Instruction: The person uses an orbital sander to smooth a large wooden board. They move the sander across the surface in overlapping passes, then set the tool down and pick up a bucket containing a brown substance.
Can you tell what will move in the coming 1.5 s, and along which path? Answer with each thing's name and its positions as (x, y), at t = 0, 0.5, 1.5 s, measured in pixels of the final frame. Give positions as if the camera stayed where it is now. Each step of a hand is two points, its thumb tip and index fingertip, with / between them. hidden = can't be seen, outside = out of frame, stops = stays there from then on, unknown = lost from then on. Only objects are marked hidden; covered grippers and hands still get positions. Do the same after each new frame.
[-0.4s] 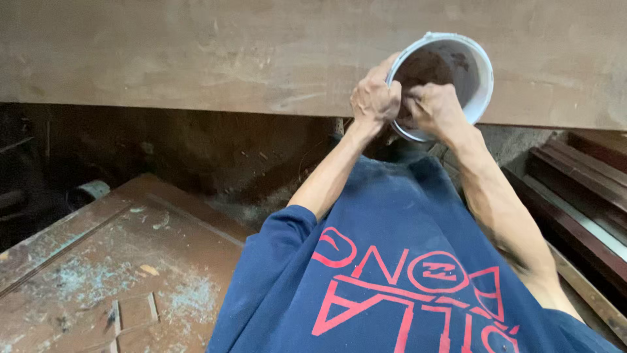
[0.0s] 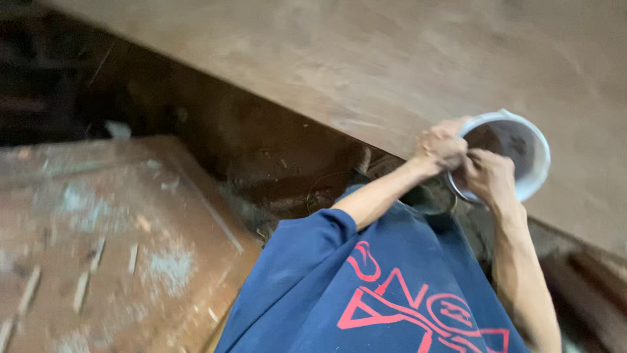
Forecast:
white plastic bucket: (498, 159) (419, 136) (188, 8)
wooden stirring stick: (472, 158) (421, 154) (206, 24)
left hand: (461, 146)/(475, 126) (383, 145)/(380, 126) (193, 117)/(215, 120)
right hand: (466, 154)/(467, 150) (434, 156)/(441, 141) (208, 29)/(216, 10)

